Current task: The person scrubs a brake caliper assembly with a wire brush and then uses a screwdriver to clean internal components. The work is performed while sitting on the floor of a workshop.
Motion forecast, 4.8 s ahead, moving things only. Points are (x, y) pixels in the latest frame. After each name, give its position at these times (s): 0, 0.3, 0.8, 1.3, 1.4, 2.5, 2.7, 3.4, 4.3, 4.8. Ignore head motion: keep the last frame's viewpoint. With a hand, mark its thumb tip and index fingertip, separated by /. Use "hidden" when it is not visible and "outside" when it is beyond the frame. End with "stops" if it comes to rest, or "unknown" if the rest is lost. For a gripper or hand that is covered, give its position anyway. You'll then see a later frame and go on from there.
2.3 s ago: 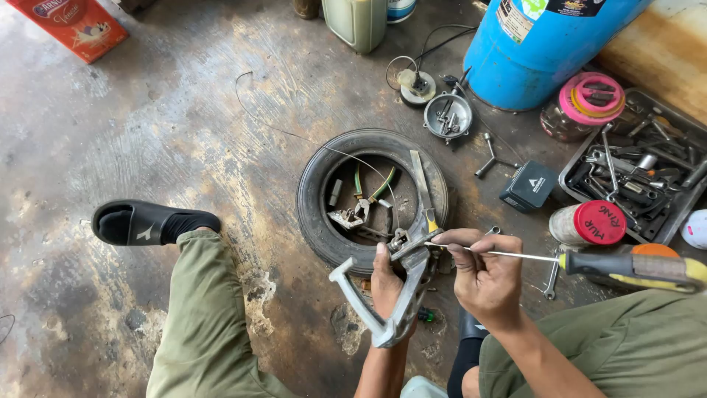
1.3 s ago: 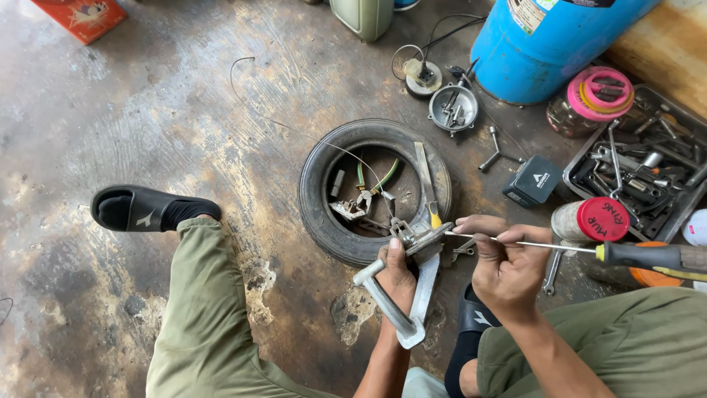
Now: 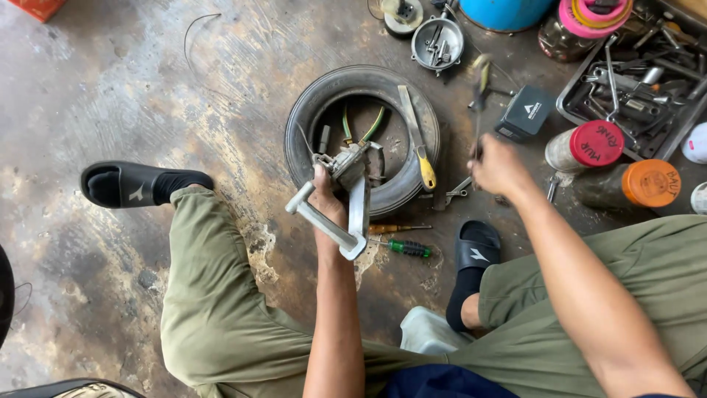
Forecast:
metal brake caliper assembly with silver bracket: (345, 193) (339, 209) (329, 195) (316, 205) (322, 205) (373, 206) (381, 212) stops
long screwdriver with black and yellow handle: (479, 116) (459, 176) (446, 135) stops
wooden wire brush: (441, 193) (441, 193) (433, 171) (454, 135) (435, 126) (396, 164) (405, 172) (400, 159) (402, 161) (407, 160)
left hand: (324, 156)/(336, 160) (310, 177)/(346, 174) (299, 183)/(320, 180) (271, 190)/(309, 171) (282, 190)/(319, 172) (346, 191)/(355, 186) (352, 180)/(375, 187) (361, 187)/(377, 192) (354, 183)/(369, 186) (354, 184)/(369, 184)
right hand: (470, 170)/(475, 160) (458, 207)/(461, 198) (433, 186)/(444, 153) (454, 147)/(463, 144) (440, 142)/(451, 130) (413, 159)/(430, 160) (422, 160)/(432, 171) (423, 154)/(429, 169) (414, 162)/(422, 173) (424, 156)/(429, 171)

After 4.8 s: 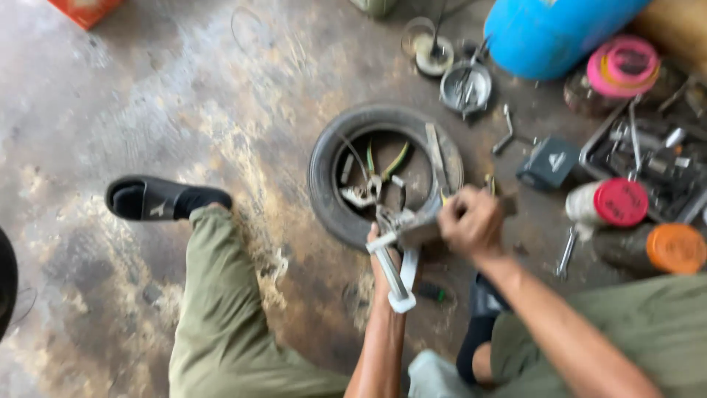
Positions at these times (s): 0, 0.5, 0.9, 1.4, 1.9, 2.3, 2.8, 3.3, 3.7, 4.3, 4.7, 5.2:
metal brake caliper assembly with silver bracket: (398, 243) (395, 240) (393, 243) (397, 249) (392, 241) (395, 244) (397, 238) (390, 239) (392, 238) (382, 217) (391, 218) (405, 216)
wooden wire brush: (455, 221) (494, 196) (494, 197) (459, 216) (450, 220) (454, 219) (461, 208) (486, 195) (477, 204) (464, 172) (446, 204) (480, 181)
left hand: (376, 216)/(390, 216) (375, 213)/(391, 203) (364, 220)/(388, 219) (373, 229)/(388, 220) (363, 208)/(393, 203) (377, 208)/(400, 213) (381, 217)/(406, 218) (355, 221)/(382, 205) (357, 216)/(375, 209) (353, 211)/(377, 208) (353, 205)/(359, 211) (380, 209)/(385, 205)
right hand: (452, 199)/(457, 215) (495, 175)/(502, 193) (495, 175)/(502, 194) (457, 194)/(464, 212) (443, 201)/(455, 219) (450, 198)/(460, 216) (457, 188)/(468, 208) (490, 176)/(498, 193) (479, 183)/(488, 201) (472, 165)/(461, 180) (420, 237)/(427, 201) (435, 202)/(443, 193)

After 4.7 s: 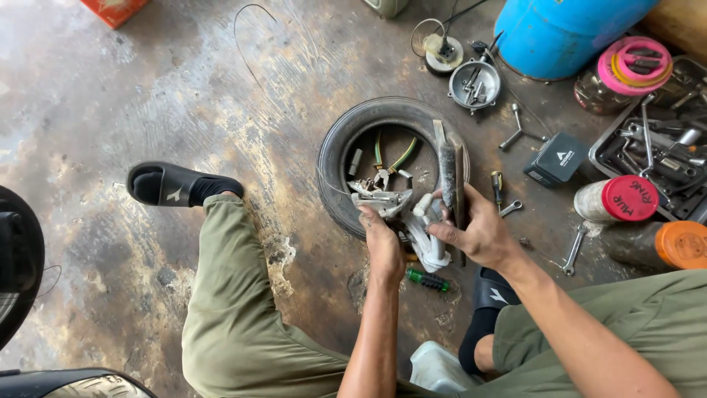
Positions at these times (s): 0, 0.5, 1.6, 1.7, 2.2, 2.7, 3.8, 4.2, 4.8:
metal brake caliper assembly with silver bracket: (400, 212) (413, 210) (437, 219) (435, 209) (400, 198) (395, 196) (394, 197) (393, 195) (394, 190)
wooden wire brush: (455, 199) (489, 176) (451, 159) (449, 153) (460, 182) (427, 239) (419, 235) (469, 220) (466, 232)
left hand: (362, 198)/(369, 205) (390, 203)/(394, 200) (429, 185)/(432, 186) (425, 193)/(426, 194) (384, 192)/(395, 206) (380, 193)/(388, 199) (374, 193)/(383, 200) (379, 193)/(386, 197) (372, 191)/(380, 198)
right hand: (428, 231)/(437, 197) (444, 196)/(453, 187) (439, 201)/(434, 187) (437, 182)/(438, 177) (462, 206)/(471, 150) (429, 259)/(423, 241) (420, 252)/(414, 234) (464, 242)/(479, 202) (461, 249)/(470, 220)

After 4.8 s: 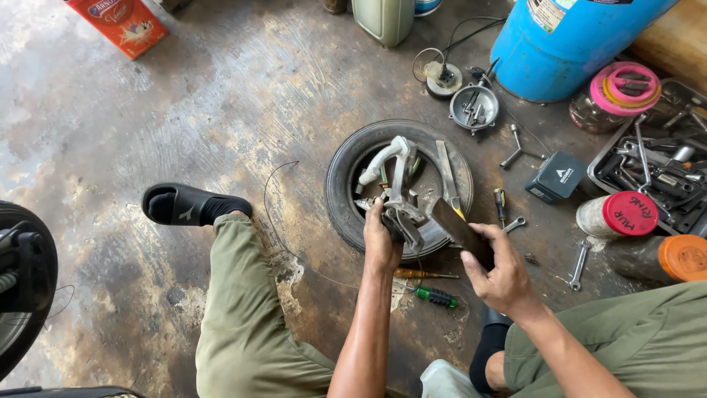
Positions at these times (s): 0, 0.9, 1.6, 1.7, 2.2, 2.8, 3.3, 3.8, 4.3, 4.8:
metal brake caliper assembly with silver bracket: (399, 201) (410, 212) (412, 228) (410, 229) (414, 236) (404, 230) (395, 232) (404, 226) (417, 226) (409, 222)
wooden wire brush: (468, 240) (461, 207) (467, 201) (465, 203) (442, 216) (450, 208) (476, 192) (469, 197) (477, 193) (474, 192)
left hand: (377, 202)/(385, 209) (397, 201)/(401, 200) (389, 211)/(414, 214) (388, 212)/(410, 215) (402, 221)/(405, 218) (382, 218)/(387, 219) (379, 218)/(387, 224) (389, 211)/(396, 220) (401, 211)/(411, 216) (389, 213)/(398, 216)
right hand: (464, 257)/(473, 229) (462, 213)/(467, 201) (462, 199)/(479, 196) (459, 199)/(477, 197) (431, 217)/(450, 207) (447, 207)/(458, 201) (473, 187)/(485, 188) (464, 189)/(476, 189) (476, 184)/(489, 186) (475, 183)/(487, 188)

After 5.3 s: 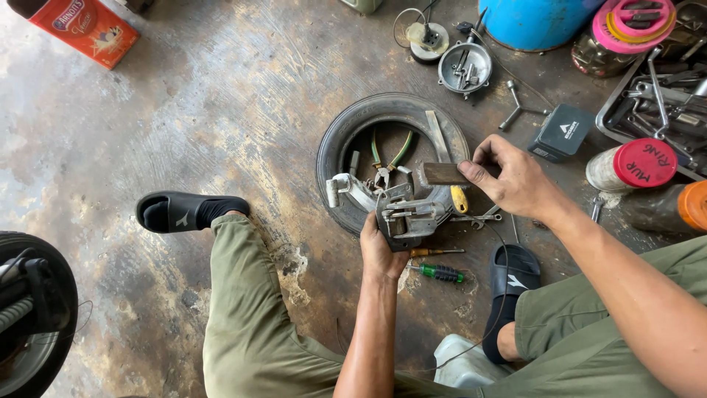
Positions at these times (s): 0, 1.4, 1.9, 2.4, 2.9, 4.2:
metal brake caliper assembly with silver bracket: (398, 212) (411, 224) (412, 225) (392, 224) (380, 219) (400, 221)
wooden wire brush: (464, 174) (449, 198) (442, 204) (474, 171) (462, 171) (441, 191)
left hand: (378, 206)/(387, 207) (399, 210)/(403, 208) (396, 217)/(402, 216) (403, 225)/(391, 226) (368, 212)/(380, 219) (397, 214)/(404, 219)
right hand: (462, 165)/(478, 166) (432, 204)/(457, 188) (427, 210)/(448, 194) (463, 174)/(483, 165) (452, 167)/(471, 163) (427, 194)/(440, 179)

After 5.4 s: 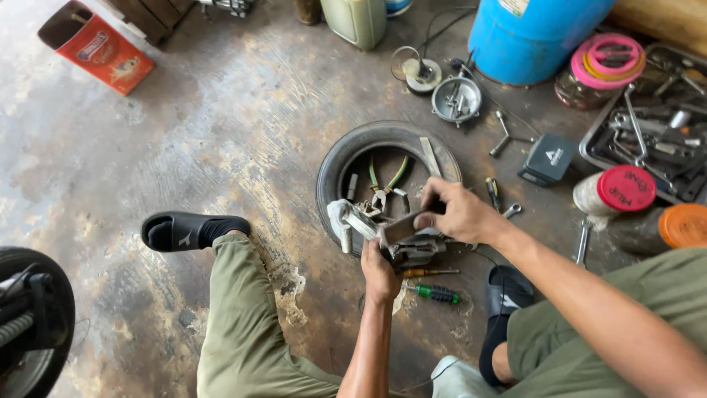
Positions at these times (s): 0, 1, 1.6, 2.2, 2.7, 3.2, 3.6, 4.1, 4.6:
metal brake caliper assembly with silver bracket: (393, 243) (375, 246) (384, 235) (384, 221) (380, 220) (380, 219) (379, 218) (386, 218) (378, 218)
wooden wire brush: (422, 221) (469, 199) (457, 203) (445, 201) (436, 202) (437, 224) (433, 240) stops
left hand: (381, 234)/(387, 234) (380, 241)/(377, 230) (381, 232)/(378, 222) (359, 222)/(381, 219) (359, 208)/(354, 210) (362, 218)/(342, 216) (379, 229)/(367, 205) (387, 239)/(374, 219) (373, 235)/(363, 213)
right hand: (412, 221)/(425, 207) (461, 197)/(477, 191) (438, 202)/(455, 196) (445, 203)/(448, 195) (439, 207)/(440, 195) (409, 257)/(433, 226) (395, 257)/(410, 235) (407, 251)/(416, 235) (406, 255)/(417, 236)

